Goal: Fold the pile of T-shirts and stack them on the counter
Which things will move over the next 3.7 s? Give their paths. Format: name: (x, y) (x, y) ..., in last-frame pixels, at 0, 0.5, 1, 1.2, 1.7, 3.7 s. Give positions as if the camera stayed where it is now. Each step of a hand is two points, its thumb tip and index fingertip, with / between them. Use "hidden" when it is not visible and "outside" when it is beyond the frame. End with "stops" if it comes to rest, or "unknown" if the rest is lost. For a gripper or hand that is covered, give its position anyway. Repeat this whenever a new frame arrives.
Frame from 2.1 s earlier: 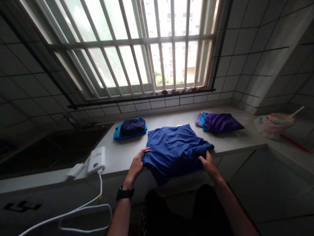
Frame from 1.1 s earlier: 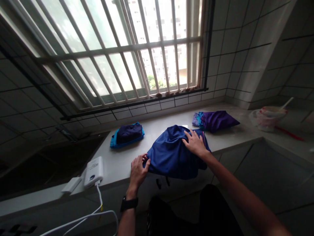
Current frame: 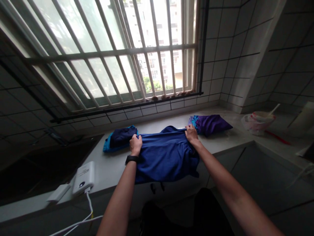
dark blue T-shirt: (165, 155) (168, 153) (169, 151) (168, 154) (166, 143) (163, 144)
left hand: (140, 137)/(139, 137) (156, 162)/(154, 154) (148, 178)/(158, 168) (143, 176)/(152, 167) (153, 146)/(153, 141) (160, 143)/(155, 141)
right hand: (186, 130)/(184, 128) (179, 149)/(176, 143) (193, 167)/(182, 159) (200, 164)/(187, 163) (176, 142)/(173, 137) (169, 141)/(169, 140)

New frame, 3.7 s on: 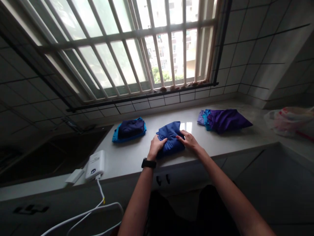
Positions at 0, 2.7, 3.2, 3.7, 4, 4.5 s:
dark blue T-shirt: (170, 138) (129, 125) (133, 127) (134, 125) (126, 128) (126, 128)
left hand: (167, 138)/(162, 135) (118, 115)/(113, 115) (134, 119)/(133, 120) (132, 114)/(130, 117) (149, 122)/(148, 126) (158, 146)/(158, 150)
right hand: (176, 136)/(176, 134) (178, 138)/(174, 143) stops

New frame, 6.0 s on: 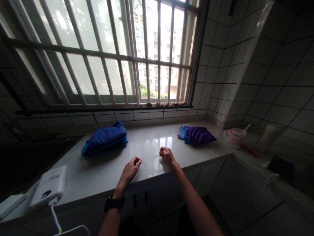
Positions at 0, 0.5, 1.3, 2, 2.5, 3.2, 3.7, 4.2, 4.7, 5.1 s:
purple T-shirt with red-patterned sleeve: (200, 136) (200, 136) (200, 136) (200, 136) (200, 134) (191, 135) (161, 160) (153, 167) stops
left hand: (142, 160)/(140, 164) (142, 160)/(140, 164) (142, 160)/(140, 164) (142, 160)/(140, 164) (142, 160)/(140, 164) (142, 160)/(140, 164) (144, 159)/(142, 165) (143, 158)/(141, 159) (142, 158)/(143, 162) (131, 159)/(134, 162)
right hand: (162, 154)/(160, 156) (191, 135)/(187, 134) (197, 138)/(194, 139) (193, 136)/(193, 137) (192, 138)/(193, 140) (181, 133)/(187, 136) (149, 139)/(154, 142) (146, 150)/(150, 150) (157, 163)/(159, 160) (158, 162)/(160, 160)

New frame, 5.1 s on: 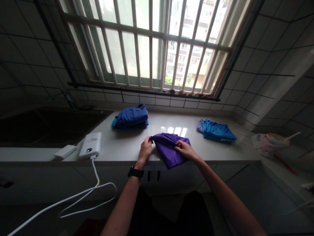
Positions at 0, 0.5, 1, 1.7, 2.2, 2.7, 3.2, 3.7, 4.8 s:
purple T-shirt with red-patterned sleeve: (171, 150) (167, 161) (176, 150) (176, 152) (170, 163) (159, 148) (168, 154) (162, 163) (166, 168)
left hand: (151, 139)/(153, 143) (151, 136)/(152, 143) (167, 151)/(164, 140) (168, 152)/(167, 151) (166, 156)/(168, 156) (143, 126)/(136, 117) (162, 157)/(157, 148) (157, 145)/(158, 145) (173, 150)/(166, 141)
right hand: (174, 148)/(176, 147) (170, 158)/(174, 158) (183, 124)/(184, 126) (183, 125)/(185, 127) (184, 127)/(186, 130) (187, 128)/(184, 129) (186, 129)/(186, 129) (188, 130)/(188, 130) (174, 153)/(174, 149)

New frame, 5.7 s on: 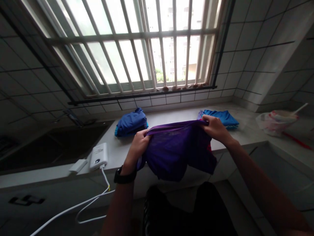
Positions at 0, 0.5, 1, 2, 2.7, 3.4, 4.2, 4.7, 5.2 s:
purple T-shirt with red-patterned sleeve: (177, 149) (178, 155) (174, 154) (176, 134) (175, 145) (174, 147) (176, 145) (166, 145) (171, 148)
left hand: (155, 131)/(154, 137) (152, 123)/(152, 131) (156, 127)/(156, 130) unknown
right hand: (198, 123)/(203, 126) (190, 141)/(190, 140) (190, 127)/(188, 123) (202, 99)/(198, 93) (183, 130)/(183, 127) (181, 130)/(180, 129) (182, 131)/(181, 130) (181, 134)/(181, 135) (182, 135)/(183, 135)

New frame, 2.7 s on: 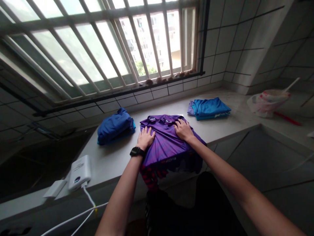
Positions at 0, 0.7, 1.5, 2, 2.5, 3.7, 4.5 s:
purple T-shirt with red-patterned sleeve: (168, 143) (167, 145) (168, 144) (157, 146) (163, 148) (161, 153) (163, 151)
left hand: (154, 133)/(151, 128) (180, 172)/(178, 177) (157, 164)/(156, 168) (149, 126)/(148, 122) unknown
right hand: (174, 126)/(174, 122) (172, 127)/(171, 125) (174, 127)/(172, 126) (172, 131)/(173, 132) (174, 132)/(174, 131) (171, 128)/(170, 123) (173, 125)/(177, 119)

